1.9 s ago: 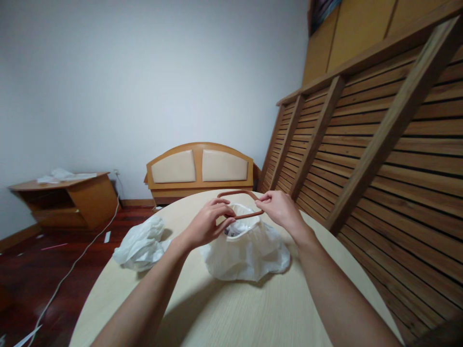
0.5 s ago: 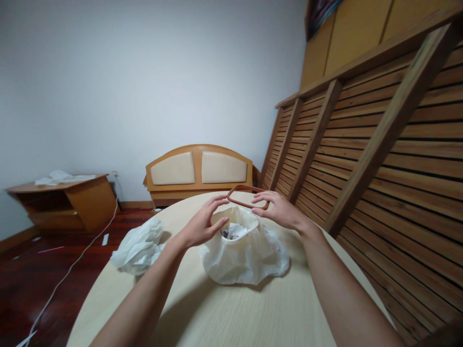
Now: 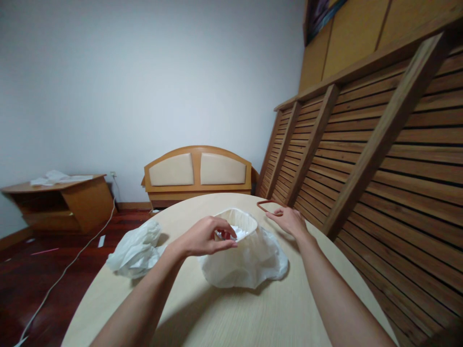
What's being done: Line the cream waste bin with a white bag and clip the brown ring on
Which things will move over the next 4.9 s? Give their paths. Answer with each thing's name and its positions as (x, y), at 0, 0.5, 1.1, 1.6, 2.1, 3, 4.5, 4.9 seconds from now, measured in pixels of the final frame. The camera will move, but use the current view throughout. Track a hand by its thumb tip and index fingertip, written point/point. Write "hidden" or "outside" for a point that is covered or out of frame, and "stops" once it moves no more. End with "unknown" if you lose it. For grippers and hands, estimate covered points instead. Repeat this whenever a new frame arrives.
brown square ring: (273, 210) (277, 221) (277, 222) (284, 219) (286, 219) (289, 221) stops
white plastic bag: (243, 257) (243, 257) (243, 257) (243, 256) (242, 241) (237, 233) (229, 234) (240, 236)
cream waste bin: (237, 241) (237, 241) (237, 241) (236, 241) (232, 231) (227, 221) (227, 221) (238, 229)
left hand: (238, 245)/(236, 243) (238, 247)/(233, 246) (237, 246)/(233, 245) (236, 245)/(231, 244) (229, 227)/(227, 229) (215, 214)/(215, 214) (219, 212)/(220, 213) (230, 223)/(231, 223)
right hand: (266, 214)/(273, 216) (269, 226)/(278, 227) (275, 233)/(274, 230) (282, 228)/(279, 226) (262, 213)/(259, 215) (259, 271)/(255, 263) (236, 228)/(231, 230) (239, 217)/(238, 216)

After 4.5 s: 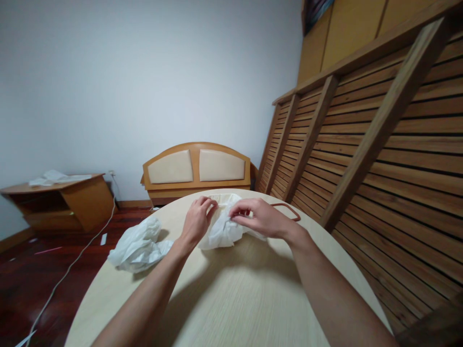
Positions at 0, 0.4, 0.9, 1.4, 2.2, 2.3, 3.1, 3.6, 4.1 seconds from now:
white plastic bag: (226, 227) (236, 228) (238, 229) (239, 226) (240, 226) (240, 225) (241, 222) (238, 222) (239, 226)
cream waste bin: (224, 214) (235, 221) (235, 221) (235, 221) (235, 221) (235, 221) (242, 220) (236, 238) (236, 238)
left hand: (216, 206)/(218, 207) (227, 216)/(228, 216) (233, 217)/(232, 219) (229, 233)/(228, 232) (220, 225)/(220, 226) (219, 222)/(218, 224) (212, 243)/(213, 245) (202, 210)/(205, 210) (209, 236)/(210, 236)
right hand: (232, 220)/(227, 222) (236, 210)/(235, 209) (234, 210)/(232, 211) (237, 207)/(235, 209) (241, 214)/(237, 214) (242, 213)/(239, 213) (250, 206)/(246, 208) (246, 211)/(244, 214) (246, 215)/(243, 216)

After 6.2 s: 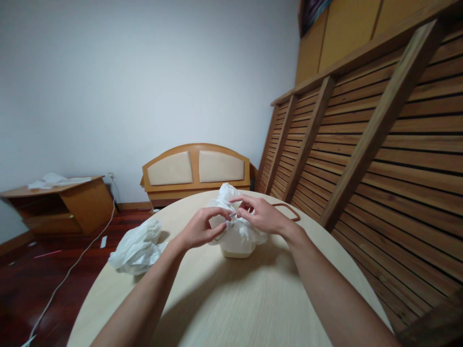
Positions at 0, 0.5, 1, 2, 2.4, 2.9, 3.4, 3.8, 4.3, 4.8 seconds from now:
white plastic bag: (237, 227) (237, 240) (233, 235) (233, 235) (233, 236) (233, 224) (235, 216) (238, 211) (238, 208) (234, 210)
left hand: (226, 223)/(231, 221) (233, 229)/(239, 228) (224, 206)/(223, 203) (229, 221)/(231, 223) (228, 226)/(230, 227) (219, 220)/(222, 220) (221, 221)/(224, 222) (224, 225)/(227, 228) (223, 223)/(226, 224) (208, 202)/(207, 203)
right hand: (237, 210)/(229, 203) (235, 211)/(235, 217) (230, 199)/(228, 203) unknown

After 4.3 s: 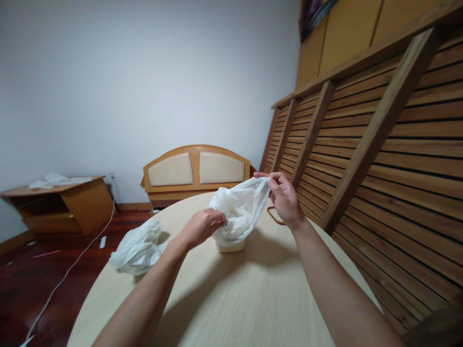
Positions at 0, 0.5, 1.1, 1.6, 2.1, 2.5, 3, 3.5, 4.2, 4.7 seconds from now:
white plastic bag: (239, 209) (236, 211) (227, 207) (233, 213) (226, 215) (225, 215) (228, 211) (249, 218) (240, 221) (235, 222)
left hand: (224, 223)/(227, 225) (210, 203)/(209, 204) (184, 186)/(181, 187) (200, 191)/(197, 189) (197, 192)/(193, 190) (188, 189)/(184, 189) (187, 189)/(184, 187) (225, 228)/(225, 227) (224, 211)/(221, 212) (241, 256)/(249, 256)

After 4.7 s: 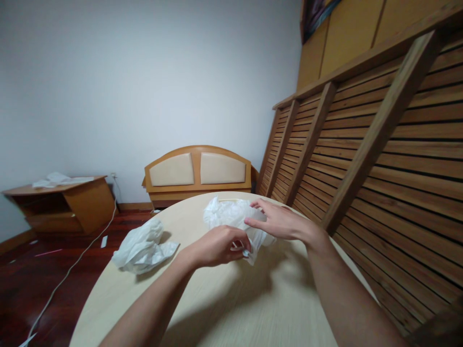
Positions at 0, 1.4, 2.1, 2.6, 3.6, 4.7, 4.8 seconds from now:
white plastic bag: (237, 222) (247, 230) (246, 230) (246, 224) (252, 214) (253, 202) (255, 200)
left hand: (243, 255)/(251, 255) (226, 222)/(225, 223) (232, 228)/(232, 226) (230, 228)/(232, 215) (229, 227)/(229, 213) (229, 223)/(224, 208) (231, 226)/(227, 215)
right hand: (245, 221)/(249, 208) (248, 240)/(246, 199) (241, 230)/(235, 209) (253, 219)/(242, 213) (264, 194)/(257, 193) (264, 184)/(265, 174) (268, 182)/(269, 172)

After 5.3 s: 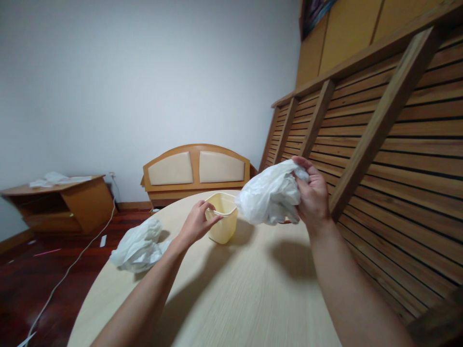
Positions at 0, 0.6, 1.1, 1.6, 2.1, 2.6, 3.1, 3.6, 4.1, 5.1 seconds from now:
white plastic bag: (271, 195) (250, 222) (239, 240) (236, 247) (238, 253) (235, 268) (236, 284) (240, 297) (237, 292) (237, 258)
cream waste bin: (222, 218) (214, 213) stops
left hand: (224, 217)/(216, 212) (214, 210)/(209, 208) (211, 203)/(209, 195) (236, 266)/(229, 222) (211, 262)/(212, 243) (204, 238)/(203, 233) (210, 240)/(207, 244) (218, 250)/(219, 246) (211, 241)/(213, 238) (215, 217)/(216, 213)
right hand: (288, 170)/(290, 158) (252, 198)/(247, 189) (237, 215)/(230, 209) (231, 221)/(224, 212) (243, 256)/(235, 232) (244, 267)/(239, 240) (233, 264)/(239, 275) (230, 291)/(222, 248) (236, 286)/(220, 255) (252, 251)/(239, 245)

